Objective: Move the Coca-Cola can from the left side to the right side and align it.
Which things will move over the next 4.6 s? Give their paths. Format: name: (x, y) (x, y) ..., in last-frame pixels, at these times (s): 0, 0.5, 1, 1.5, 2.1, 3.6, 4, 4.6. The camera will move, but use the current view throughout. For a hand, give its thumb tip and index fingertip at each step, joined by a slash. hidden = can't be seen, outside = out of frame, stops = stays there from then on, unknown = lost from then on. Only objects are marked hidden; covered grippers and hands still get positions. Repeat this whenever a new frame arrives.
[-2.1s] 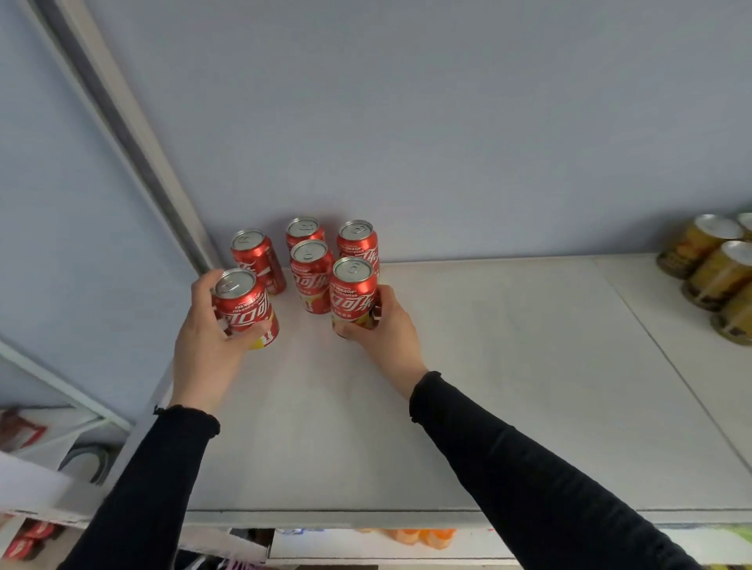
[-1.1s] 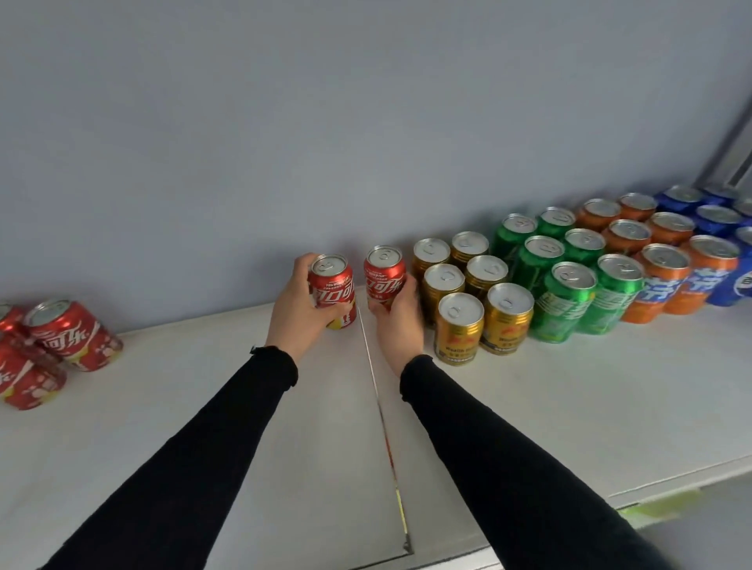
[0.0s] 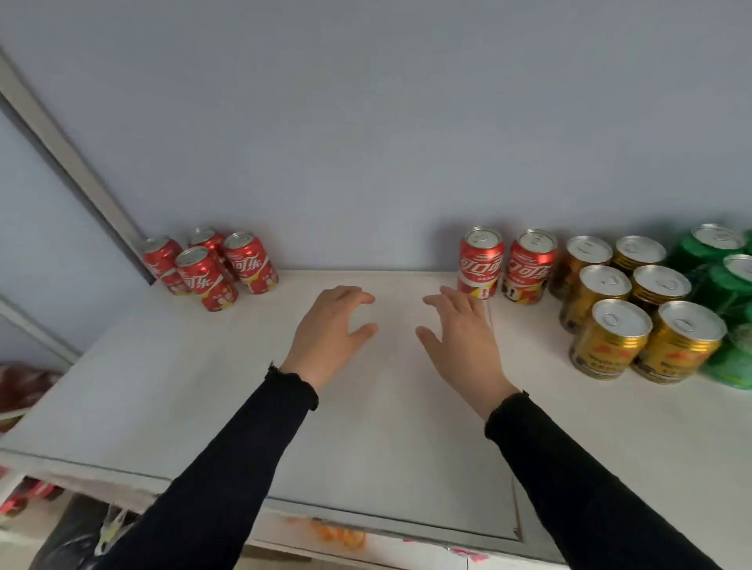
red Coca-Cola can: (207, 279) (207, 279) (206, 277) (281, 291) (468, 303) (489, 279) stops
red Coca-Cola can: (250, 262) (250, 262) (251, 259) (349, 287) (531, 300) (543, 283) stops
red Coca-Cola can: (207, 240) (207, 240) (207, 240) (207, 240) (207, 240) (207, 240) (210, 253) (221, 257)
left hand: (373, 323)/(371, 299) (192, 301)/(175, 262) (211, 293)/(197, 246) (286, 315)/(272, 263) (486, 330)/(471, 275) (195, 305)/(192, 279) (168, 287)/(150, 240) (184, 285)/(168, 247)
right hand: (421, 326)/(428, 298) (252, 300)/(273, 264) (236, 282)/(263, 262) (327, 307)/(367, 284) (507, 319)/(548, 295) (265, 306)/(271, 277) (200, 278)/(236, 248) (201, 270)/(230, 254)

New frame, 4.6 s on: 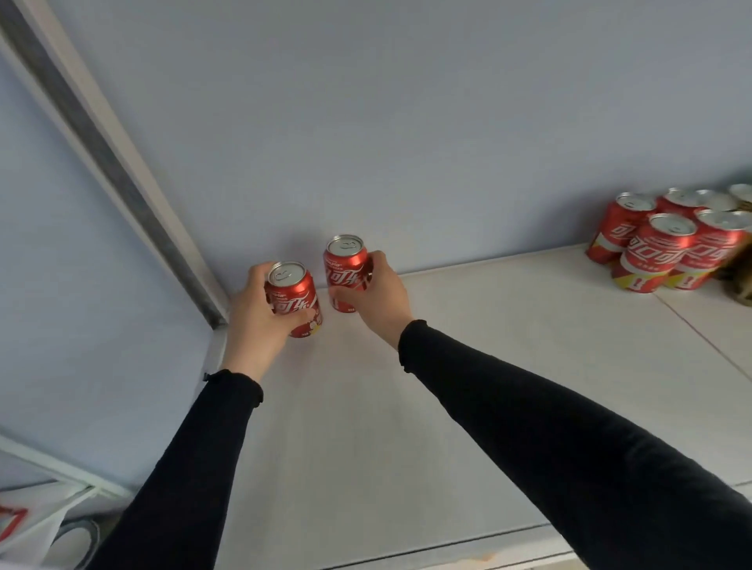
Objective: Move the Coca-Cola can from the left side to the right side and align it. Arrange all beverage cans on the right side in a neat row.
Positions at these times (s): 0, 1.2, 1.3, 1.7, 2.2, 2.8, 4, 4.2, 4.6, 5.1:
gold Red Bull can: outside outside outside outside outside outside outside outside (737, 276) (712, 287)
red Coca-Cola can: (653, 253) (653, 253) (653, 253) (653, 253) (653, 253) (658, 230) stops
red Coca-Cola can: (707, 249) (707, 249) (707, 249) (707, 249) (707, 249) (687, 230) (708, 225) stops
red Coca-Cola can: (293, 299) (708, 279) stops
red Coca-Cola can: (347, 271) (744, 276) (745, 276) outside (743, 278) outside stops
left hand: (316, 313)/(283, 270) (745, 297)/(702, 245) (743, 298)/(701, 244) (732, 281)/(700, 233) (722, 279)/(700, 241) (702, 224)/(669, 219) (715, 186)/(678, 166) outside outside outside
right hand: (331, 290)/(357, 266) (748, 295)/outside (749, 297)/outside outside outside/(731, 230) (711, 227)/(693, 207) outside/(732, 164) outside outside outside

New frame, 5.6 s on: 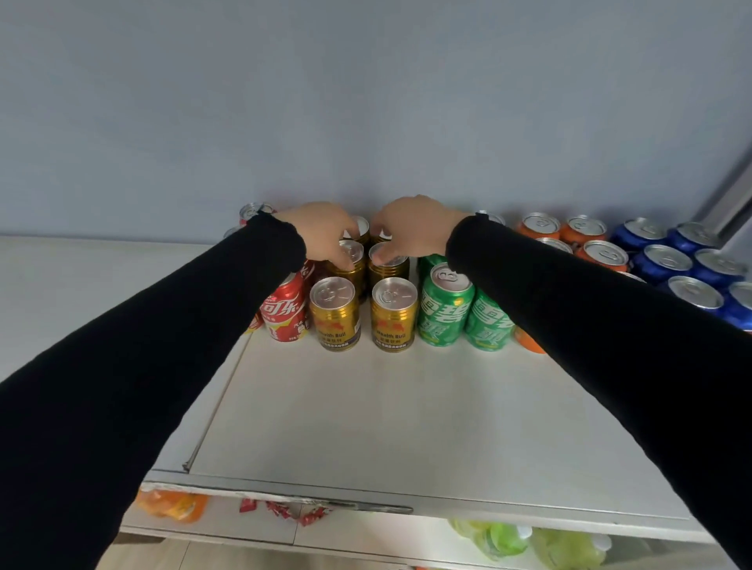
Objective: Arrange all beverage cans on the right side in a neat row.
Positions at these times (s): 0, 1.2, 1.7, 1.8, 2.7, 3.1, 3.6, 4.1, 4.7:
green Sprite can: (445, 306) (445, 306) (445, 306) (445, 306) (445, 309) (444, 319) (444, 329) stops
green Sprite can: (490, 321) (490, 321) (490, 321) (490, 321) (500, 313) (509, 320) stops
left hand: (353, 264)/(354, 238) (347, 222)/(348, 208) (363, 241)/(351, 228) (366, 239)/(354, 223) (464, 302)/(465, 270) (473, 318)/(467, 276) (460, 265)/(455, 240) (459, 259)/(464, 224) (451, 231)/(452, 211)
right hand: (372, 259)/(379, 237) (406, 201)/(402, 197) (385, 237)/(398, 224) (387, 229)/(398, 215) (500, 309)/(493, 277) (512, 318)/(497, 284) (488, 263)/(487, 236) (497, 254)/(495, 238) (481, 233)/(494, 215)

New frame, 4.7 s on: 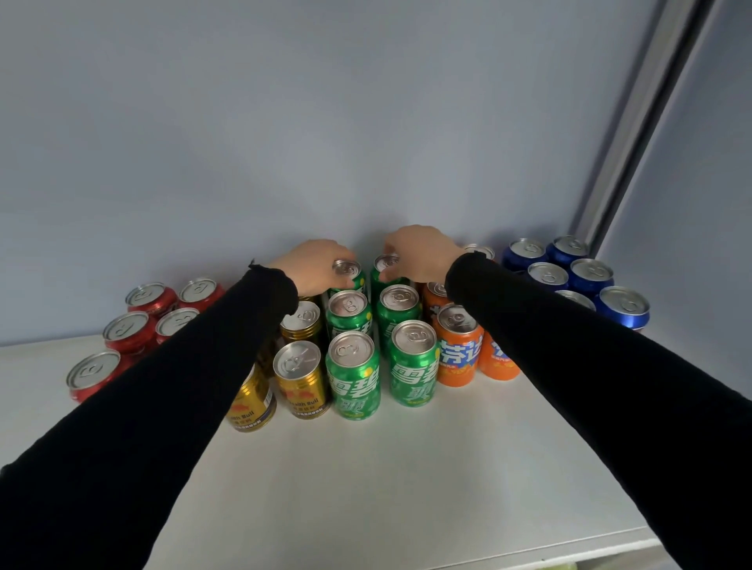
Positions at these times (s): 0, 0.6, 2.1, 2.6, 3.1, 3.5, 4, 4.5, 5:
blue Pepsi can: (622, 308) (622, 308) (622, 308) (622, 308) (622, 308) (622, 308) (622, 308) (633, 329) (635, 338)
left hand: (352, 280)/(353, 258) (397, 276)/(396, 244) (465, 293)/(446, 271) (460, 299)/(449, 274) (449, 256)/(429, 238) (442, 266)/(433, 248) (493, 248)/(484, 224) (595, 318)/(578, 287) (598, 327)/(593, 295)
right hand: (381, 277)/(393, 257) (429, 250)/(429, 226) (492, 286)/(495, 263) (501, 291)/(486, 271) (483, 246)/(481, 230) (478, 261)/(477, 251) (549, 236)/(538, 213) (615, 318)/(615, 278) (628, 328)/(622, 292)

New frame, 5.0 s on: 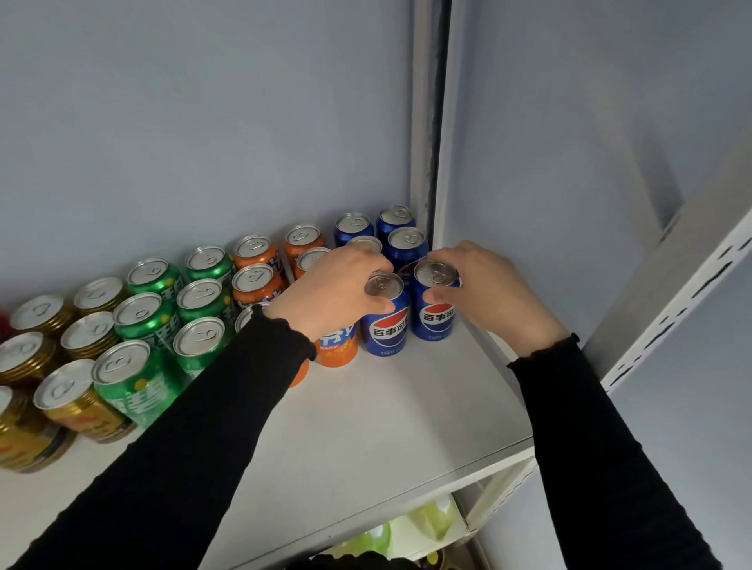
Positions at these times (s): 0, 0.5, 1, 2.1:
left hand: (393, 297)/(394, 265) (373, 246)/(364, 221) (372, 260)/(366, 238) (362, 228)/(352, 217)
right hand: (425, 293)/(425, 257) (406, 240)/(411, 216) (395, 256)/(409, 230) (387, 225)/(394, 218)

